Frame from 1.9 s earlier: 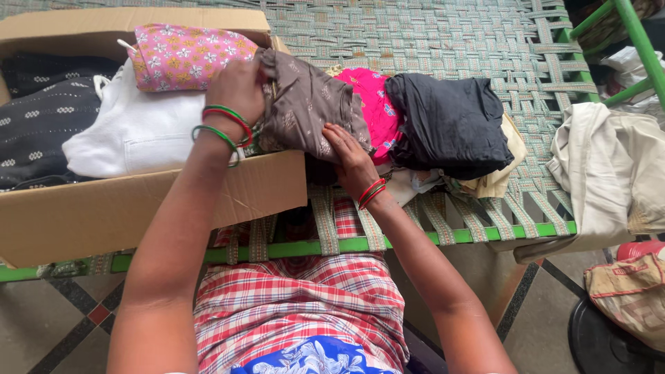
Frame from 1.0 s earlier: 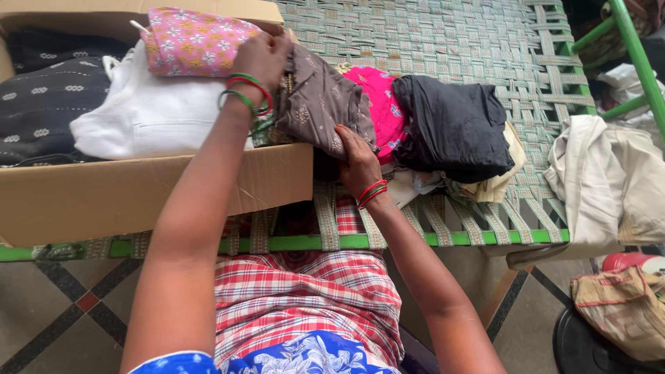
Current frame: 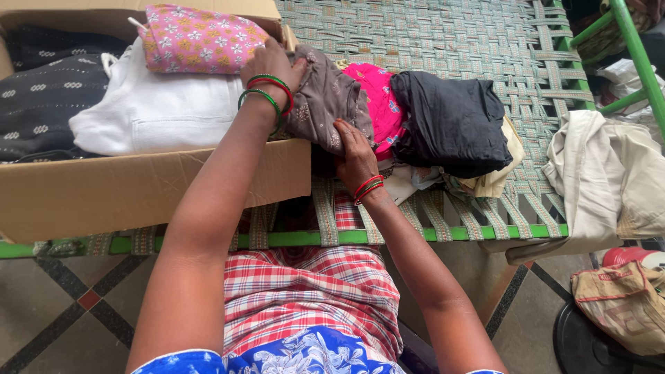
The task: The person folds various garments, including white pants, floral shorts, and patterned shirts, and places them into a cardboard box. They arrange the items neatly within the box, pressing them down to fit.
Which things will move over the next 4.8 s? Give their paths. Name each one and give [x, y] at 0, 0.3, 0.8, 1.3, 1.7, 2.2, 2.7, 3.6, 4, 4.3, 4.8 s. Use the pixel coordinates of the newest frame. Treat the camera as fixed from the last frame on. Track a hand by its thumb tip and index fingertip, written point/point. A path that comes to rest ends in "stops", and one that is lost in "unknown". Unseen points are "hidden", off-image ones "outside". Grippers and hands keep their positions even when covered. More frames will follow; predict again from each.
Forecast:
brown patterned folded garment: [324, 99] [324, 100] [361, 94] [382, 91] [309, 67] [217, 83] [208, 87] [213, 88] [224, 88] [220, 87] [218, 90]
left hand: [302, 62]/[274, 54] [307, 70]/[286, 70] [357, 63]/[347, 44] [378, 56]/[369, 43] [267, 9]/outside [167, 66]/[139, 40] [154, 75]/[118, 35] [247, 106]/[221, 54] [246, 109]/[215, 53] stops
right hand: [342, 155]/[337, 122] [341, 158]/[340, 121] [378, 148]/[377, 122] [398, 128]/[386, 123] [342, 99]/[346, 73] [269, 94]/[269, 59] [272, 105]/[273, 92] [247, 95]/[239, 67] [280, 70]/[280, 63] [245, 70]/[259, 66] [278, 68]/[280, 66]

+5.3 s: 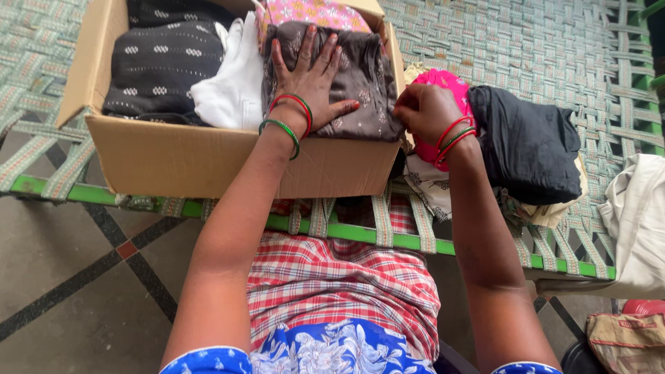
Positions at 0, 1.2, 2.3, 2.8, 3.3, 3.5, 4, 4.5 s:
left hand: [358, 104]/[336, 45] [357, 104]/[338, 44] [333, 65]/[340, 56] [336, 69]/[340, 41] [349, 81]/[324, 30] [343, 78]/[315, 28] [328, 84]/[307, 30] [327, 82]/[306, 28]
right hand: [400, 114]/[402, 109] [362, 133]/[354, 127] [294, 139]/[301, 138] [339, 69]/[352, 37] [338, 79]/[367, 47] [340, 82]/[369, 50] [349, 85]/[384, 58] [365, 66]/[379, 57]

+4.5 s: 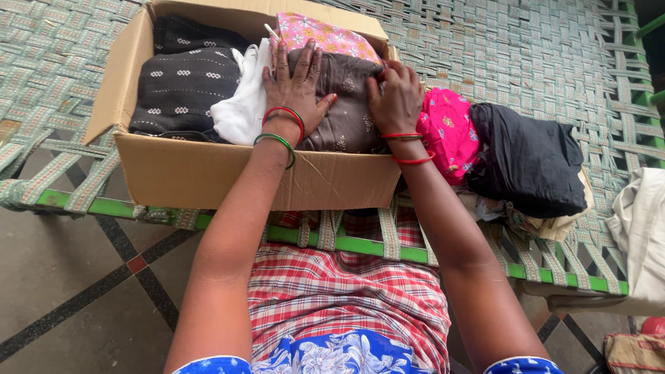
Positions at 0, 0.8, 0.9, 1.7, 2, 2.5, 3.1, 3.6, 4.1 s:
right hand: [372, 82]/[385, 75] [378, 76]/[382, 77] [383, 74]/[386, 76] [377, 70]/[382, 69] [387, 68]/[389, 66] [378, 72]/[382, 70] [392, 67]/[394, 69] [382, 77]/[382, 77] [384, 76]/[387, 80]

